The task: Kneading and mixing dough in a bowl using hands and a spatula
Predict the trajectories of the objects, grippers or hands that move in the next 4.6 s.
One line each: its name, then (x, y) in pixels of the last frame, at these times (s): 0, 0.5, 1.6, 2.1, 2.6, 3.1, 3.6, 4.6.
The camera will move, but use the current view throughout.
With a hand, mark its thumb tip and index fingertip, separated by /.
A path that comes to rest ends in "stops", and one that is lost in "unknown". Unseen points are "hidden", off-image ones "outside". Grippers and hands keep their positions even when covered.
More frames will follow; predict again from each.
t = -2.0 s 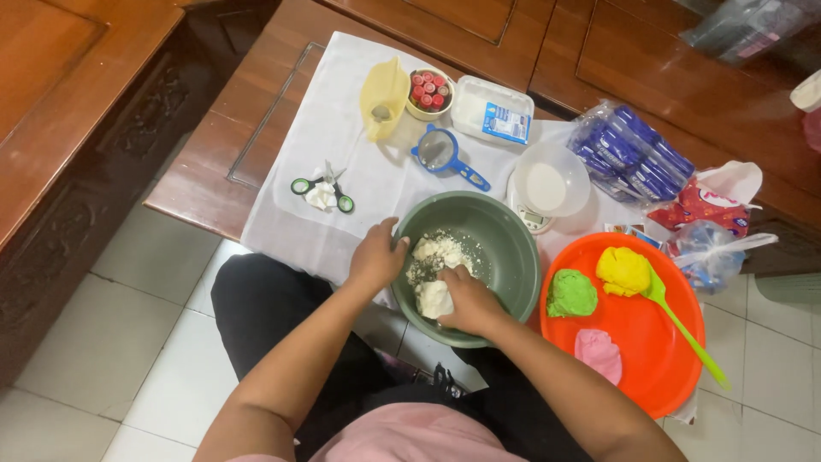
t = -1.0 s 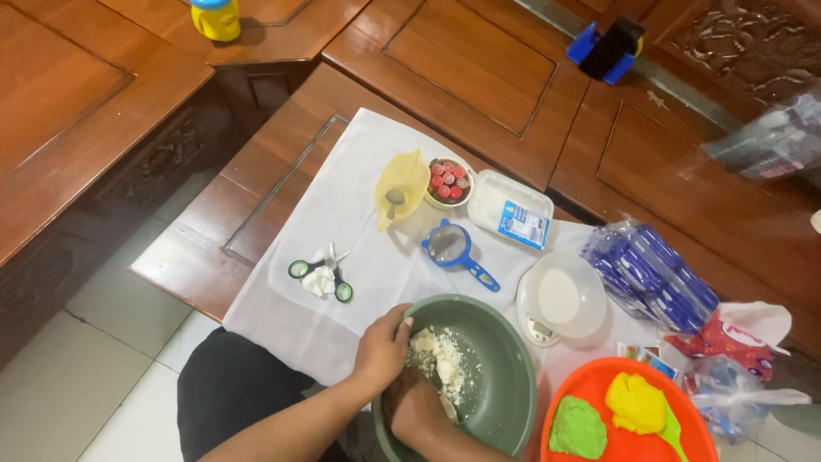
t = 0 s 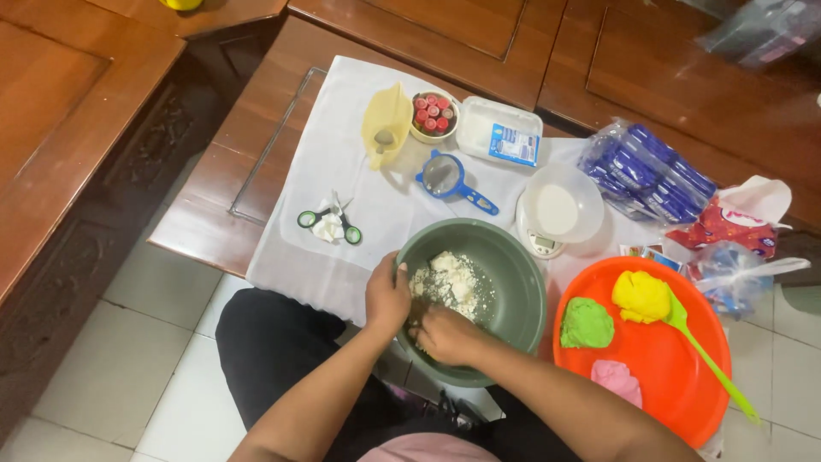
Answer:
yellow plastic jug: (386, 126) (386, 126) (386, 126) (386, 126) (392, 127) (366, 88) (373, 84) (373, 84)
small blue and white packet: (514, 144) (514, 144) (514, 144) (514, 144) (514, 144) (514, 144) (524, 154) (604, 191)
left hand: (400, 265)/(399, 252) (400, 262)/(395, 245) (379, 248)/(387, 247) (331, 239)/(318, 240) (362, 132)/(361, 132) (344, 86)/(335, 87) (497, 181)/(524, 133) (590, 209)/(584, 176)
right hand: (415, 335)/(423, 332) (393, 302)/(405, 302) (389, 294)/(405, 294) (398, 287)/(412, 296) (403, 294)/(405, 294) (399, 297)/(402, 293) (398, 298)/(403, 296) (387, 309)/(395, 305)

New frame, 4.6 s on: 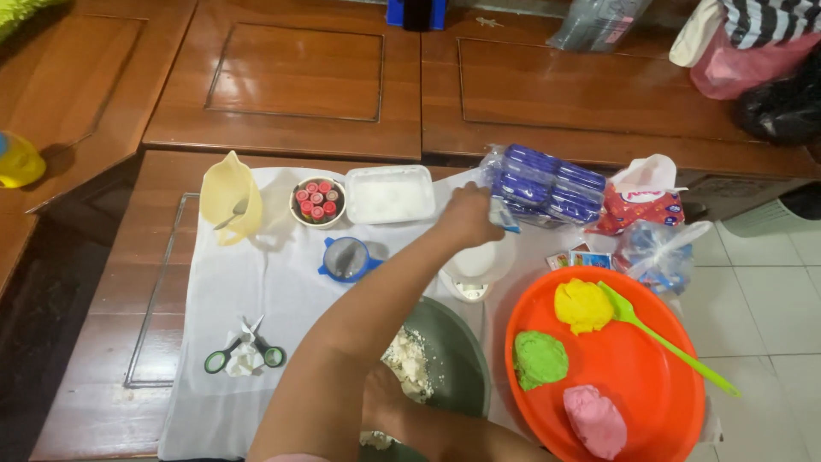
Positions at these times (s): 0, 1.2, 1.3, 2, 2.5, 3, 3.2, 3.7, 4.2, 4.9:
white crumbly dough: (403, 370) (391, 366) (390, 364) (416, 384) (401, 358) (392, 364) (394, 366) (399, 364) (404, 350) (405, 352)
small blue and white packet: (503, 216) (533, 245) stops
clear round plastic bowl: (480, 257) (392, 181) (385, 177) stops
white digital kitchen scale: (470, 282) (470, 282) (470, 282) (469, 271) (415, 177) (398, 177) stops
blue strainer: (349, 261) (349, 261) (349, 261) (349, 261) (349, 261) (349, 261) (353, 255) (361, 153) (389, 144) (387, 150)
left hand: (499, 235)/(484, 203) (359, 199)/(358, 200) (361, 197)/(349, 198) (475, 282)/(465, 230) (434, 182)/(391, 156) (345, 199)/(327, 187) (331, 255)/(323, 250) (343, 161)/(337, 166) (367, 145)/(368, 120) (346, 167)/(352, 138)
right hand: (333, 413)/(342, 404) (336, 388)/(351, 388) (333, 386)/(348, 386) (338, 382)/(351, 384) (340, 387)/(351, 381) (338, 387)/(347, 380) (340, 387)/(348, 379) (343, 385)/(353, 381) (345, 384)/(351, 378) (350, 379)/(358, 375)

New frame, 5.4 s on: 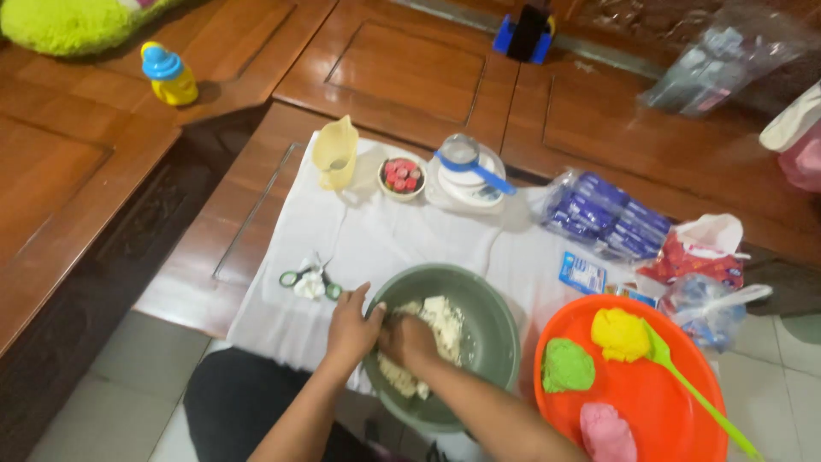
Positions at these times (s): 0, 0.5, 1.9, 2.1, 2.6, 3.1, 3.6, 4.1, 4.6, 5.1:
green mixing bowl: (441, 348) (429, 341) (437, 328) (433, 325) (448, 310) (458, 302) (457, 311) (454, 326) stops
white crumbly dough: (431, 336) (418, 349) (426, 320) (425, 319) (437, 302) (445, 296) (438, 314) (428, 336) (429, 332) (438, 321)
green and black scissors: (313, 278) (313, 278) (313, 278) (313, 278) (313, 278) (313, 278) (313, 278) (313, 278) (289, 264) (294, 267)
crumpled white tissue: (309, 285) (309, 285) (309, 285) (309, 285) (309, 285) (309, 285) (309, 285) (309, 285) (287, 280) (294, 278)
left hand: (381, 305)/(369, 284) (373, 310)/(375, 300) (377, 295)/(378, 288) (374, 295)/(377, 289) (385, 281)/(387, 274) (402, 267)/(398, 266) (392, 304)/(384, 291) (351, 293)/(341, 284) (284, 271)/(262, 270) (388, 287)/(391, 280)
right hand: (377, 330)/(390, 334) (395, 337)/(395, 337) (383, 360)/(396, 359) (378, 353)/(387, 351) (388, 334)/(397, 333) (397, 320)/(409, 320) (417, 307)/(427, 295) (413, 324)/(418, 315) (411, 320)/(416, 313) (407, 330)/(401, 323)

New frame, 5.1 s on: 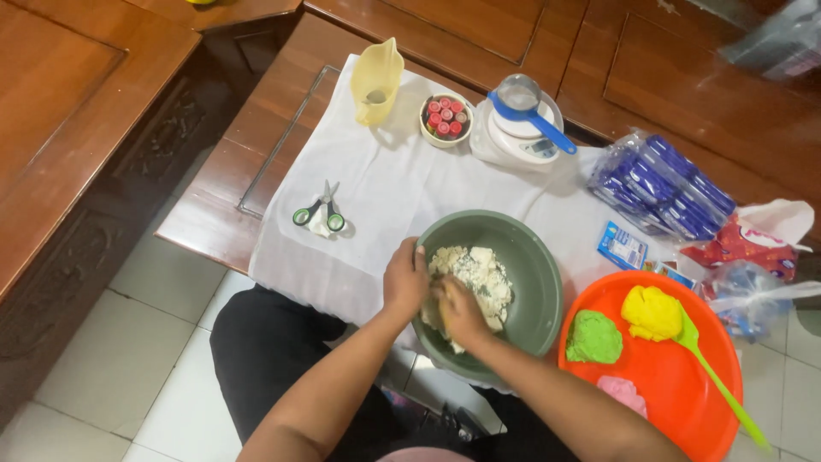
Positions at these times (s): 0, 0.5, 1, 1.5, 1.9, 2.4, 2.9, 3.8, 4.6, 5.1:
green mixing bowl: (485, 295) (481, 304) (481, 292) (479, 295) (471, 295) (471, 303) (471, 299) (475, 295) (458, 286) (467, 284)
white crumbly dough: (468, 290) (468, 291) (465, 289) (465, 288) (451, 313) (460, 294) (456, 307) (470, 278) (452, 307) (438, 318)
left hand: (421, 250)/(423, 242) (419, 255)/(419, 243) (421, 252)/(418, 239) (418, 253)/(413, 236) (406, 261)/(406, 247) (412, 261)/(411, 248) (416, 253)/(414, 240) (410, 280)/(409, 262) (413, 236)/(412, 230) (403, 282)/(391, 264)
right hand: (435, 295)/(429, 287) (410, 283)/(411, 280) (436, 317)/(443, 316) (414, 291)/(430, 298) (437, 291)/(441, 286) (400, 297)/(401, 289) (430, 309)/(435, 300) (418, 282)/(423, 283) (409, 313)/(422, 313) (416, 286)/(425, 291)

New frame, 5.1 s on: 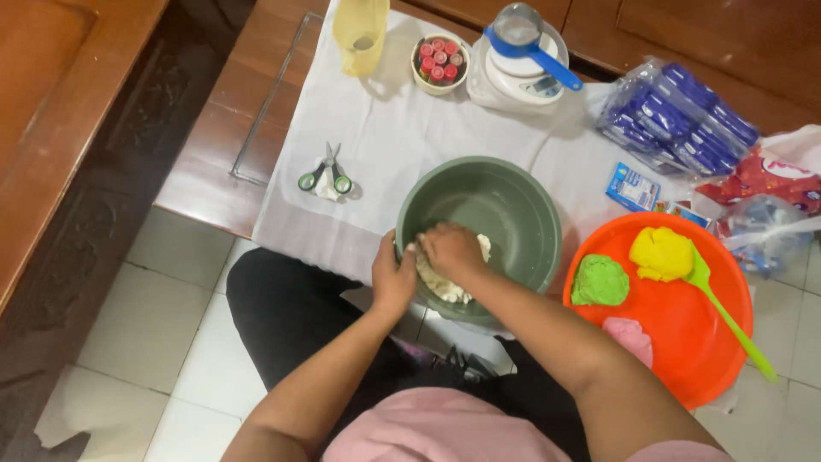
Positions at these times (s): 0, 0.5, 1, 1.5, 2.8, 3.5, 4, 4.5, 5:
green mixing bowl: (478, 239) (488, 255) (483, 257) (485, 253) (487, 251) (485, 257) (487, 244) (479, 252) (481, 241)
white crumbly dough: (449, 275) (446, 272) (454, 274) (448, 262) (460, 245) (460, 287) (468, 254) (452, 277) (465, 251)
left hand: (410, 239)/(397, 221) (427, 213)/(425, 201) (424, 216)/(421, 204) (421, 220)/(417, 205) (435, 210)/(435, 198) (430, 209)/(430, 196) (432, 209)/(430, 197) (415, 216)/(414, 207) (425, 209)/(421, 202)
right hand: (426, 242)/(436, 247) (434, 257)/(426, 243) (419, 239)/(417, 239) (436, 290)/(447, 286) (418, 256)/(422, 246) (451, 261)/(455, 257) (426, 270)/(434, 264) (448, 256)/(448, 239) (420, 258)/(426, 253)

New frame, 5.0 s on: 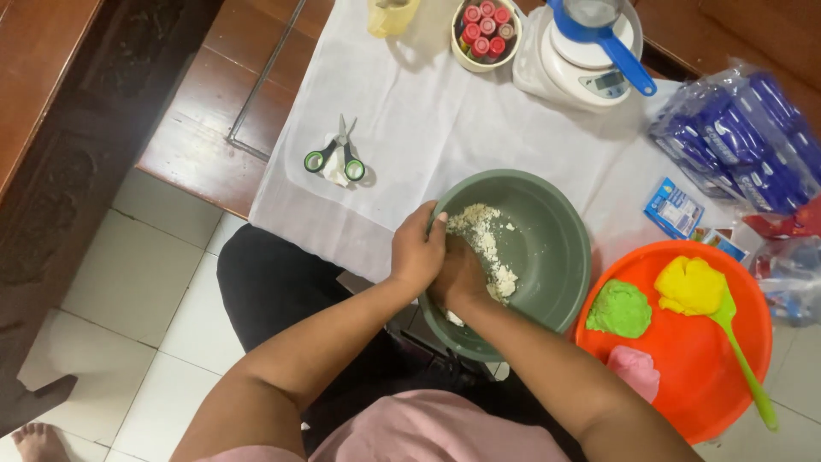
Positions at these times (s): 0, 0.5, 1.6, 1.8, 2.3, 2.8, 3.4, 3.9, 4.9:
white crumbly dough: (481, 261) (473, 299) (464, 290) (471, 269) (474, 267) (482, 262) (475, 273) (487, 254) (480, 247)
left hand: (444, 219)/(440, 205) (442, 222)/(438, 205) (430, 227)/(433, 216) (435, 221)/(437, 210) (434, 223)/(437, 213) (435, 222)/(437, 211) (423, 240)/(421, 232) (443, 211)/(443, 203) (439, 212)/(436, 202)
right hand: (429, 263)/(437, 256) (461, 252)/(464, 256) (465, 260)/(464, 247) (443, 257)/(437, 246) (430, 244)/(435, 244) (437, 289)/(447, 287) (438, 249)/(446, 249) (435, 256)/(429, 253) (435, 285)/(445, 280)

